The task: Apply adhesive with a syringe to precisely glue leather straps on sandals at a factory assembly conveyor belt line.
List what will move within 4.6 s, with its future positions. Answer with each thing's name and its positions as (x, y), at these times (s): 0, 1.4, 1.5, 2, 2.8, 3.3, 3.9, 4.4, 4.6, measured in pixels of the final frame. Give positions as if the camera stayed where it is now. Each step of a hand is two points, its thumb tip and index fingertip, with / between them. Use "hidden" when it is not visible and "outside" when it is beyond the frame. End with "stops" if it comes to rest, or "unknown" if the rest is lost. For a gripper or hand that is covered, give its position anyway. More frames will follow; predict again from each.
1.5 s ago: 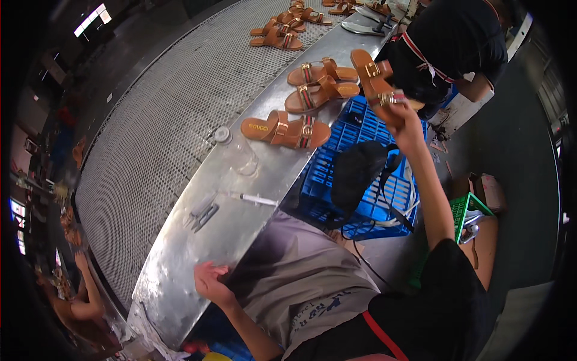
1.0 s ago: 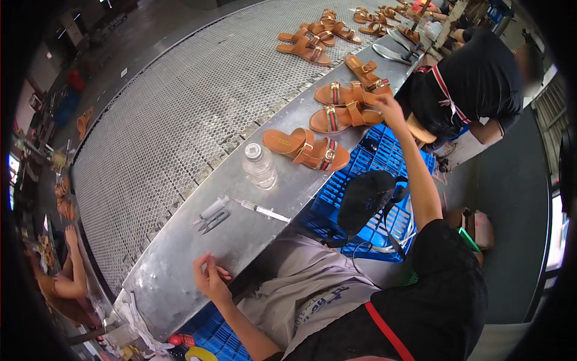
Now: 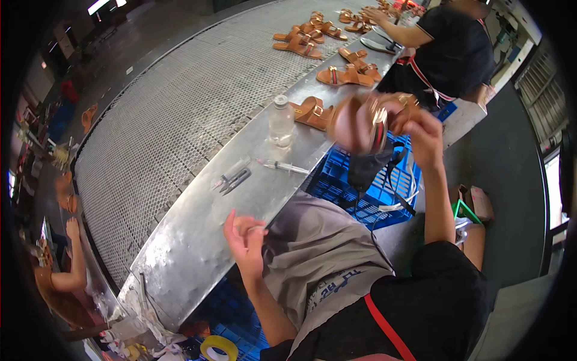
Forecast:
tan leather sandal with buckles: (377, 119) (309, 278) (303, 287) (309, 302) (315, 313) (317, 314) stops
clear plastic glue syringe: (287, 167) (314, 199) (328, 217) (347, 246) (361, 259) (358, 256) stops
left hand: (252, 227)/(240, 210) (289, 262)/(281, 229) (288, 267)/(287, 237) (293, 285)/(312, 259) (306, 276)/(337, 271) (309, 273)/(336, 270) (312, 271)/(338, 271) stops
right hand: (404, 125)/(396, 123) (323, 203)/(311, 190) (337, 221)/(320, 210) (362, 248)/(340, 240) (379, 256)/(356, 256) (378, 251)/(354, 252) stops

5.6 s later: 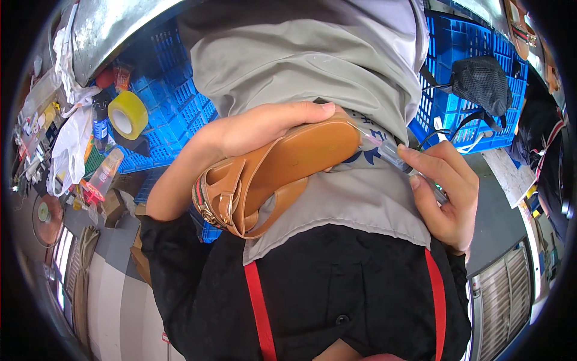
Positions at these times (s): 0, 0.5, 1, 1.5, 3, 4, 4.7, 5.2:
left hand: (328, 106)/(346, 139) (331, 102)/(352, 134) (327, 99)/(347, 126) (329, 96)/(350, 127) (328, 98)/(345, 126) (331, 99)/(345, 130) unknown
right hand: (420, 177)/(405, 149) (419, 178)/(406, 150) (418, 178)/(402, 148) (424, 182)/(404, 154) (413, 186)/(401, 156) (423, 189)/(401, 159) (426, 190)/(408, 162) (418, 192)/(407, 159)

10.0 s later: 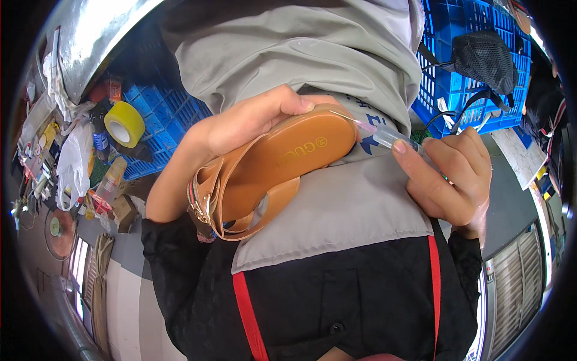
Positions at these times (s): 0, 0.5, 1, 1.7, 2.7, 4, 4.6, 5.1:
clear plastic glue syringe: (404, 143) (409, 148) (406, 155) (406, 156) (407, 152) (408, 137) (414, 135) (420, 132)
left hand: (308, 103)/(357, 127) (307, 103)/(355, 127) (307, 102)/(354, 124) (306, 101)/(352, 123) (308, 100)/(353, 122) (308, 91)/(348, 114) (312, 92)/(349, 113) (313, 96)/(352, 118)
right hand: (424, 171)/(399, 148) (424, 178)/(406, 146) (425, 176)/(404, 148) (424, 177)/(403, 149) (425, 180)/(406, 147) (429, 182)/(405, 140) (450, 170)/(414, 130) (452, 161)/(424, 123)

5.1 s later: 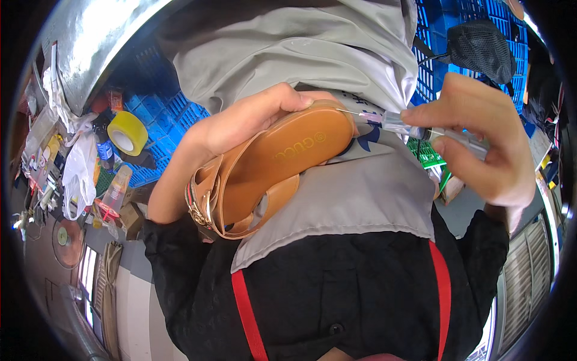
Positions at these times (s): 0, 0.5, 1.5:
clear plastic glue syringe: (417, 126) (420, 124) (413, 149)
right hand: (451, 154)/(420, 117) (454, 147)/(418, 114) (448, 186)/(414, 145)

